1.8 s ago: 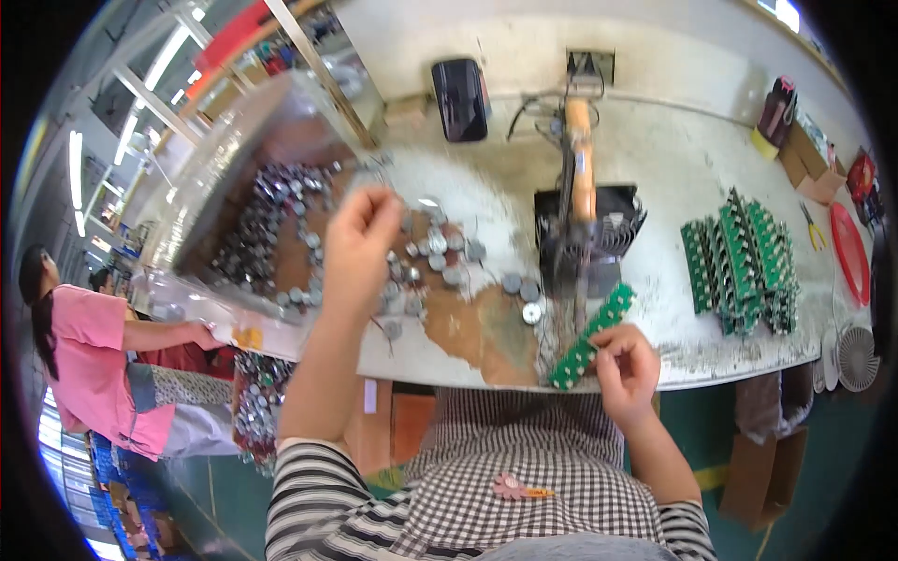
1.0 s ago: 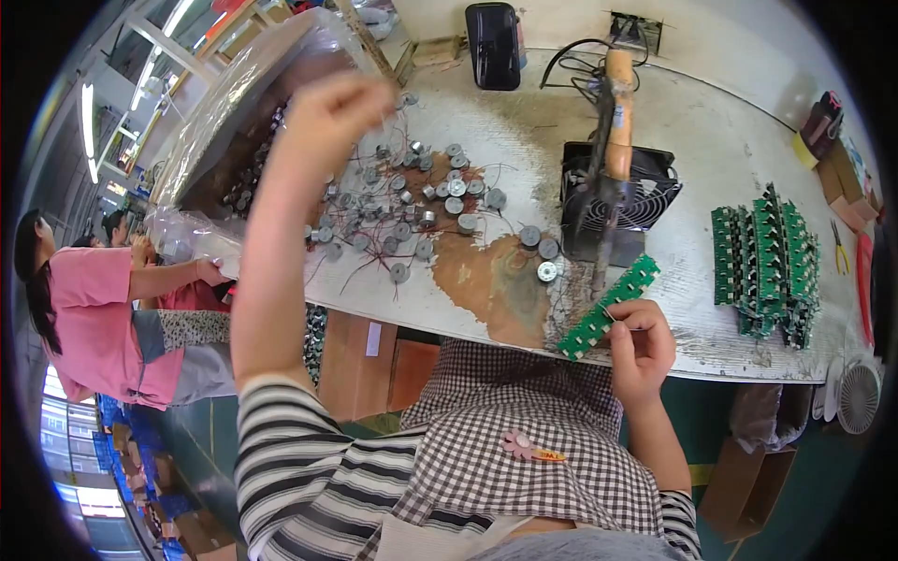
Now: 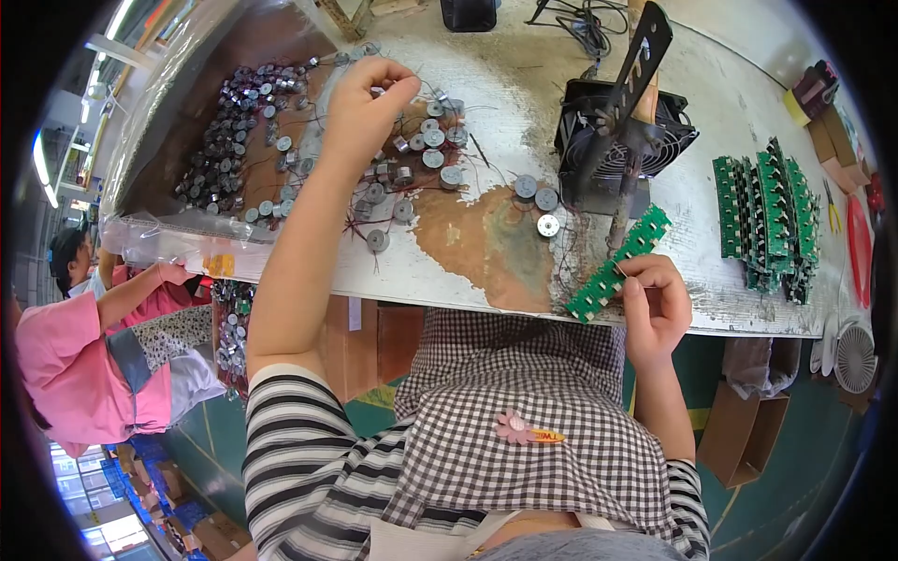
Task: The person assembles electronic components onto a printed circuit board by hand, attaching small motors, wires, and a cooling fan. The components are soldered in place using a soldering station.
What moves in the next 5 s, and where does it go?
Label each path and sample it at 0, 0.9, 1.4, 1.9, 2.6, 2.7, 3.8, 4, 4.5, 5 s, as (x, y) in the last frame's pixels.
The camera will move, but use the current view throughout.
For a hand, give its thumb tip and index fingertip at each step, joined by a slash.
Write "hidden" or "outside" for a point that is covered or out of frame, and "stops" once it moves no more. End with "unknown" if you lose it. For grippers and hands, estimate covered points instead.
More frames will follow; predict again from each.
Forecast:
thin solder wire: (622, 272) (621, 272) (610, 267) (606, 279) (608, 275) (608, 275) (610, 267) (603, 277) (633, 267) (627, 265)
small silver wired motor: hidden (411, 148) (471, 313) (522, 314) (530, 262) (531, 265) (538, 261) (536, 274) (521, 215) (521, 215)
left hand: (416, 86)/(409, 89) (408, 149)/(410, 139) (505, 269)/(507, 273) (568, 275)/(567, 272) (581, 270)/(575, 268) (583, 272)/(577, 271) (586, 259)/(580, 258) (584, 269)/(577, 268) (459, 155)/(470, 137) (431, 138)/(439, 122)
right hand: (629, 280)/(636, 284) (628, 281)/(635, 285) (614, 278)/(622, 280) (615, 291)/(624, 292) (620, 287)/(633, 293) (619, 287)/(633, 293) (616, 281)/(628, 284) (610, 287)/(622, 289) (642, 276)/(642, 281) (634, 273)/(638, 279)

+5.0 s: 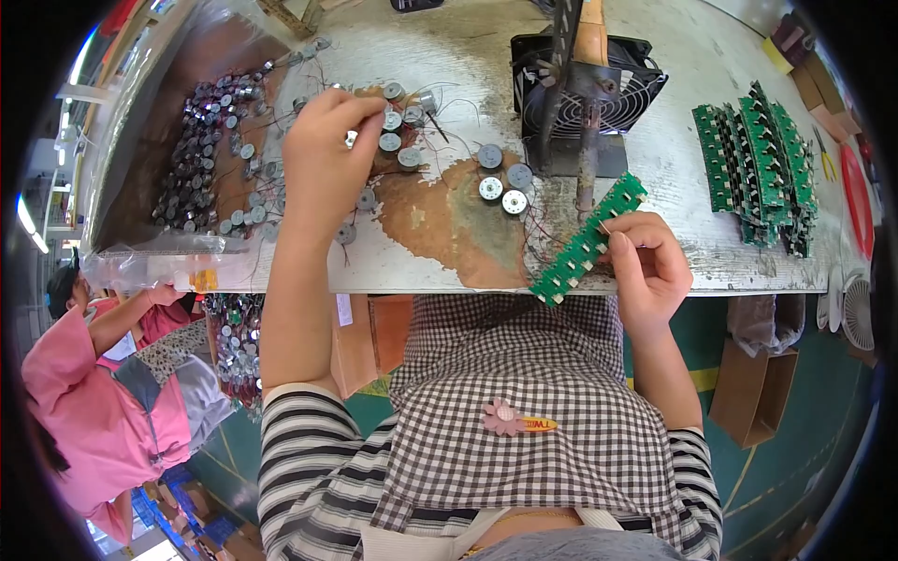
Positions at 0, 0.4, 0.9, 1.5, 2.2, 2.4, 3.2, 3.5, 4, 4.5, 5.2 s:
green circuit board strip: (589, 240) (586, 242) (585, 243) (586, 244) (580, 242) (572, 243) (587, 236) (592, 227) (587, 241) (587, 235) (579, 261)
thin solder wire: (606, 229) (601, 229) (602, 231) (601, 231) (593, 245) (575, 246) (582, 242) (585, 236) (587, 258) (581, 241) (605, 231)
small silver wired motor: (390, 142) (384, 143) (427, 217) (411, 224) (472, 301) hidden hidden hidden hidden hidden (486, 181)
left hand: (381, 123)/(386, 106) (387, 123)/(395, 106) (416, 225)/(427, 184) (435, 226)/(432, 213) (501, 243)/(514, 248) (528, 239)/(534, 238) (557, 242)/(555, 240) (564, 234)/(560, 231) (562, 254)/(554, 251) (562, 245)/(554, 245) (427, 161)/(431, 147)
right hand: (615, 237)/(620, 243) (610, 237)/(617, 243) (610, 238)/(618, 244) (610, 238)/(615, 244) (597, 255)/(605, 257) (585, 260)/(594, 259) (594, 252)/(607, 255) (597, 243)/(609, 246) (592, 261)/(606, 260) (593, 251)/(603, 253) (615, 240)/(619, 243)

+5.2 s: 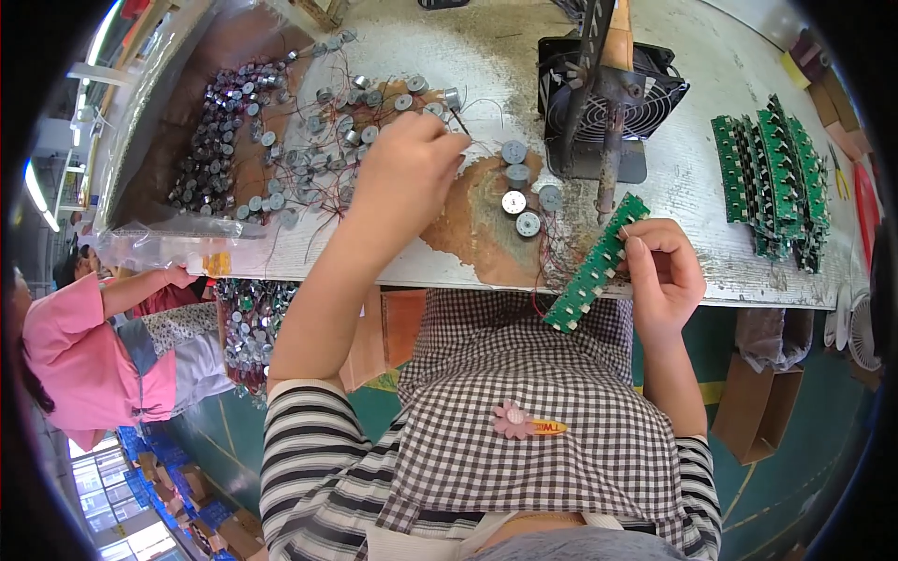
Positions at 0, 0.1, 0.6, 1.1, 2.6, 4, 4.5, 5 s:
thin solder wire: (624, 234) (623, 235) (622, 235) (622, 236) (615, 231) (598, 246) (599, 234) (608, 251)
small silver wired motor: hidden hidden hidden hidden (436, 174) (523, 246) (533, 232) (532, 235)
left hand: (453, 154)/(458, 141) (459, 148)/(468, 135) (507, 161)/(528, 142) (461, 186)/(462, 172) (443, 200)/(451, 171) (575, 239)/(569, 234) (580, 225)/(576, 228) (581, 231)/(573, 233)

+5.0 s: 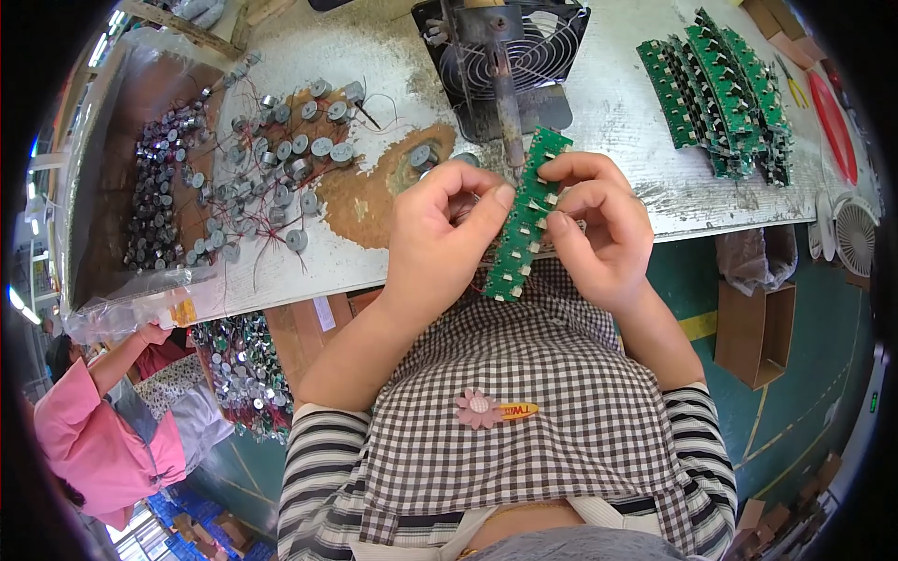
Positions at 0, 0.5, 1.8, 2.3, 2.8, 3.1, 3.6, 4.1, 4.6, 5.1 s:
green circuit board strip: (526, 215) (528, 213) (528, 226) (517, 234) (514, 239) (517, 236) (508, 239) (513, 238) (514, 237) (505, 239)
thin solder wire: (540, 208) (531, 195) (544, 204) (551, 178) (549, 186) (537, 185) (530, 208) (526, 204) (527, 205) (524, 198)
small silver wired motor: (460, 210) (464, 206) (468, 209) (456, 129) stops
small silver wired motor: (354, 91) (354, 91) (354, 91) (358, 127) (365, 171) (399, 214) (450, 216) (461, 209) stops
left hand: (505, 194)/(499, 197) (508, 193)/(502, 192) (509, 206)/(500, 211) (382, 133)/(390, 109) (353, 128)/(361, 132) (389, 144)/(394, 146) (493, 208)/(487, 204) (505, 208)/(500, 208) (504, 206)/(498, 208) (503, 196)/(500, 202)
right hand: (547, 215)/(561, 210) (545, 205)/(553, 202) (548, 208)/(562, 204) (556, 187)/(565, 190) (550, 191)/(561, 191) (547, 198)/(556, 195) (540, 217)/(550, 215) (542, 217)/(550, 214) (541, 214)/(552, 209) (544, 209)/(551, 203)

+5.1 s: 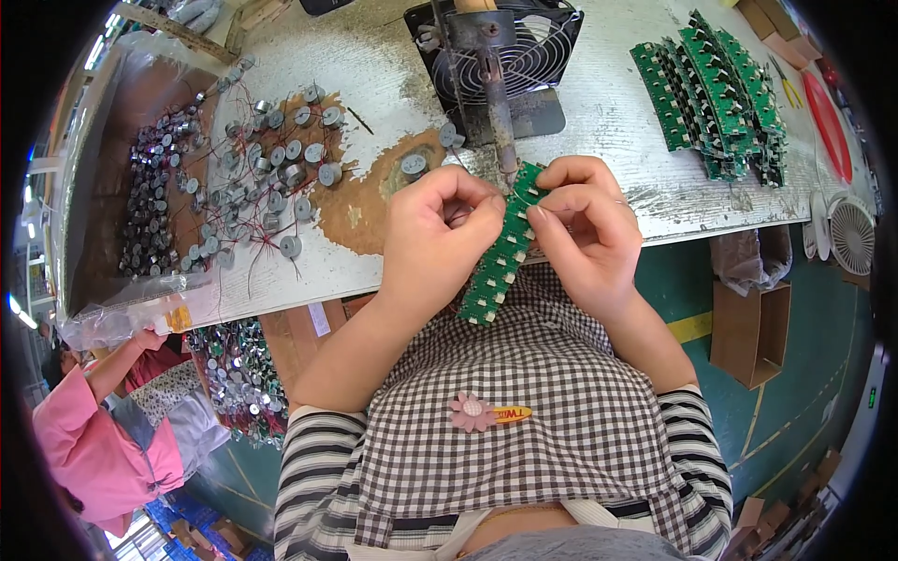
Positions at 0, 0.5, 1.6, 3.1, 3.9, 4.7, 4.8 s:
green circuit board strip: (504, 244) (511, 251) (498, 258) (498, 255) (497, 263) (511, 253) (511, 253)
thin solder wire: (522, 202) (545, 212) (546, 210) (526, 204) (528, 208) (563, 195) (561, 194)
small silver wired motor: (330, 174) (330, 174) (409, 274) (456, 214) (460, 218) (413, 193) (413, 193)
left hand: (501, 200)/(498, 206) (504, 221)/(498, 212) (431, 218)/(434, 216) (500, 193)/(494, 198) (503, 201)/(498, 199) (419, 224)/(438, 181) (430, 251)/(453, 216)
right hand: (542, 213)/(550, 207) (553, 214)/(558, 213) (556, 217)/(564, 212) (535, 220)/(545, 218) (537, 220)/(547, 217) (549, 201)/(562, 194) (548, 201)/(560, 193)

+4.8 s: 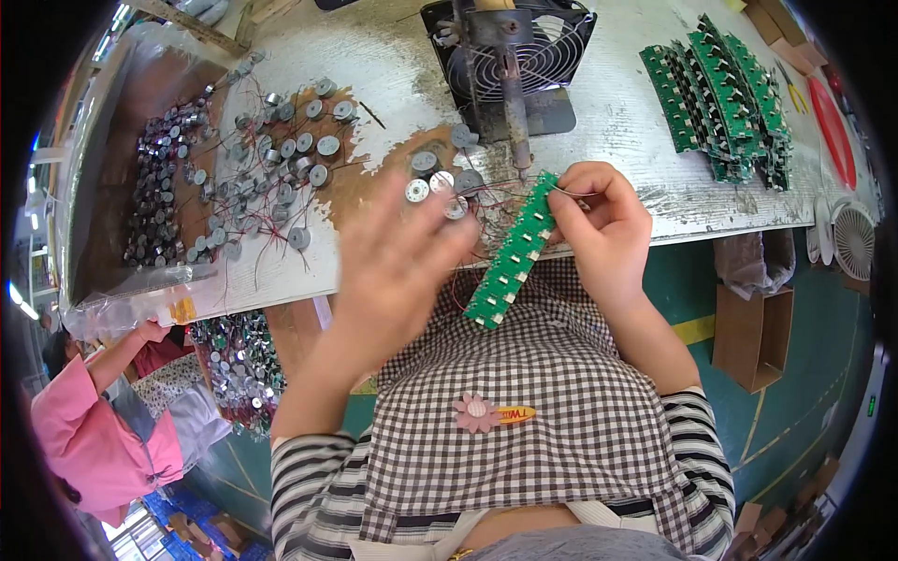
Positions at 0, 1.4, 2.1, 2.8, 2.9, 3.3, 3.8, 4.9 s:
green circuit board strip: (515, 251) (288, 306) (286, 295) (301, 277) (311, 285) (294, 319) (208, 407) (222, 444)
left hand: (435, 247)/(458, 214) (333, 217)/(351, 205) (357, 236)/(377, 220) (366, 230)/(390, 226) (375, 223)/(399, 225) (322, 329)/(339, 338) (200, 397)/(199, 392) (213, 358)/(215, 347)
right hand: (552, 199)/(565, 192) (393, 236)/(393, 221) (390, 214)/(395, 208) (422, 258)/(421, 231) (418, 268)/(415, 248) (424, 275)/(418, 252) (424, 280)/(419, 260) (408, 342)/(404, 330)

